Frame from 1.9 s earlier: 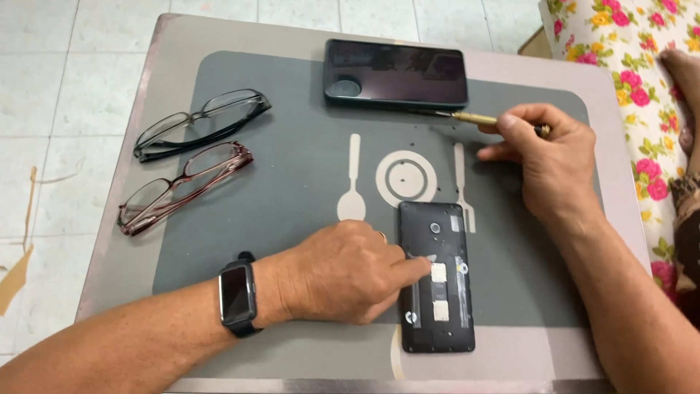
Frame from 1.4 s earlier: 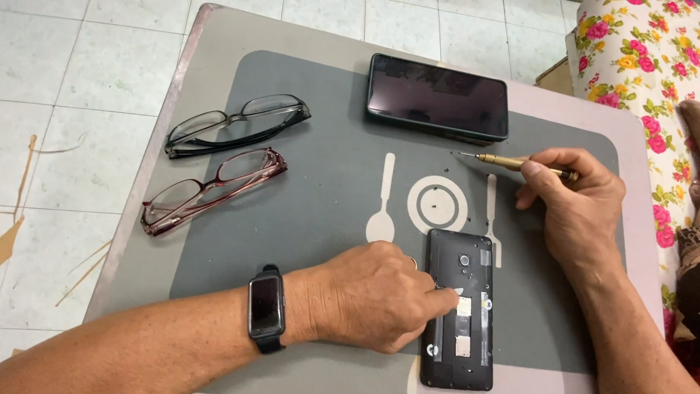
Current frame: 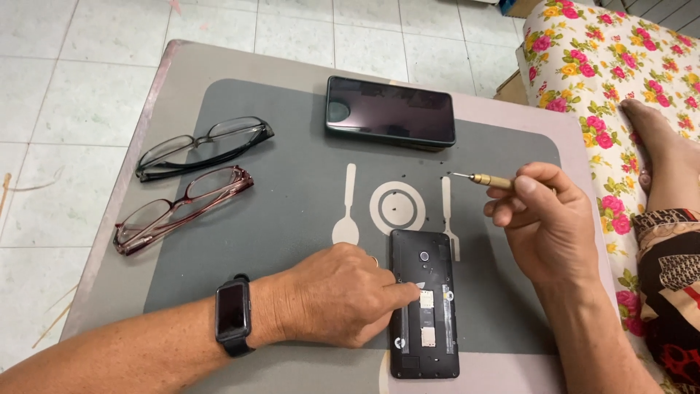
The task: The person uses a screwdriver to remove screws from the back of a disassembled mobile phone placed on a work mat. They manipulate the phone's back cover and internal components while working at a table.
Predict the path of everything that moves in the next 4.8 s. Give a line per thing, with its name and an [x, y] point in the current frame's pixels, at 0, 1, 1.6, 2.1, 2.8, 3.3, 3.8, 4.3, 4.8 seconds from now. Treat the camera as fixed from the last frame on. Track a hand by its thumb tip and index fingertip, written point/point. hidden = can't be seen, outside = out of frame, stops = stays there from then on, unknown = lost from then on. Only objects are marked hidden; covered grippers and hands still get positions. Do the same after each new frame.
gold precision screwdriver: [504, 183] [577, 180] [584, 219] [587, 238] [605, 242] [600, 270] [568, 275] [590, 278] [593, 282]
tiny black screw: [448, 173] [514, 158] [517, 204] hidden hidden [492, 242] stops
left hand: [380, 298]/[386, 300] [386, 297]/[409, 297] [473, 257]/[487, 231] [483, 222]/[464, 220] [497, 240]/[490, 233] unknown
right hand: [518, 184]/[522, 176] [594, 193]/[616, 171] [597, 214]/[612, 189] [598, 234]/[605, 204] [625, 244]/[628, 209] [602, 267]/[607, 243] [576, 276]/[578, 262] [601, 277]/[606, 266] [603, 281]/[606, 270]

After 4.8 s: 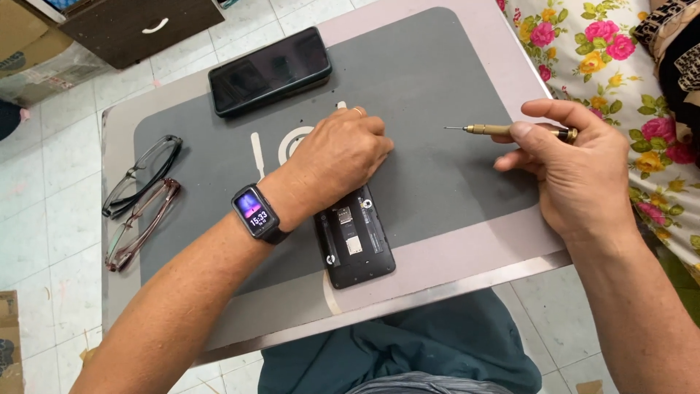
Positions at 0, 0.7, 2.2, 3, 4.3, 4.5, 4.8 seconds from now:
gold precision screwdriver: [510, 130] [453, 140] [380, 147] [353, 150] stops
left hand: [380, 143]/[361, 165] [359, 141]/[363, 153] [319, 285]/[302, 258] [317, 282]/[300, 258] stops
right hand: [514, 125]/[522, 111] [452, 135]/[455, 119] [381, 137]/[383, 126] [349, 140]/[351, 127] [354, 148]/[353, 124] [357, 152]/[355, 122] [356, 154]/[352, 122]

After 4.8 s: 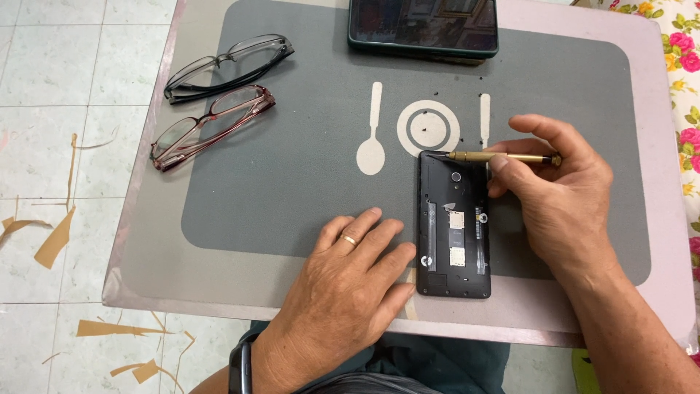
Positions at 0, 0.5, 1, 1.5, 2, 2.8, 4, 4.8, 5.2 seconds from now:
gold precision screwdriver: [494, 156] [451, 127] [454, 119] [449, 86] [447, 93] hidden hidden hidden hidden
left hand: [412, 276]/[407, 250] [412, 275]/[407, 251] [420, 308]/[429, 263] unknown
right hand: [497, 160]/[511, 125] [466, 127]/[421, 94] [458, 115]/[432, 67] [450, 65]/[444, 22] [452, 91]/[433, 47] [435, 87]/[420, 52] [457, 100]/[429, 68] [434, 82]/[412, 40] [438, 80]/[413, 48]

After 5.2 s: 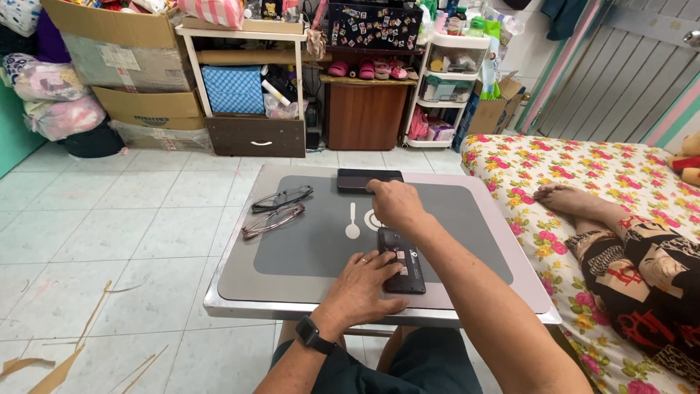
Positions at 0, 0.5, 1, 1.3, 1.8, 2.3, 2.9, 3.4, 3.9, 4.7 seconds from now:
right hand: [381, 196]/[369, 187] [387, 200]/[370, 186] [384, 200]/[371, 184] [386, 201]/[370, 186] [397, 203]/[371, 185] [366, 197]/[385, 180] [383, 199]/[372, 185] [388, 200]/[371, 187] stops

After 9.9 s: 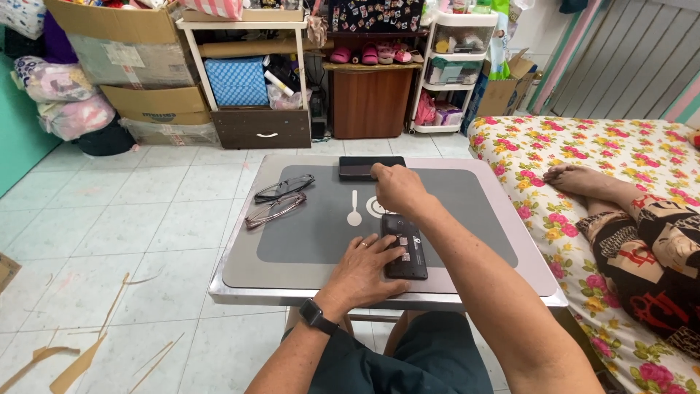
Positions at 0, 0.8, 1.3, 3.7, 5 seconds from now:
left hand: [412, 285]/[405, 251] [390, 280]/[394, 247] [392, 271]/[401, 241] [383, 245]/[395, 231] [383, 249]/[396, 234]
right hand: [381, 185]/[376, 175] [387, 181]/[370, 168] [387, 187]/[376, 170] [396, 193]/[406, 194] [395, 186]/[378, 180]

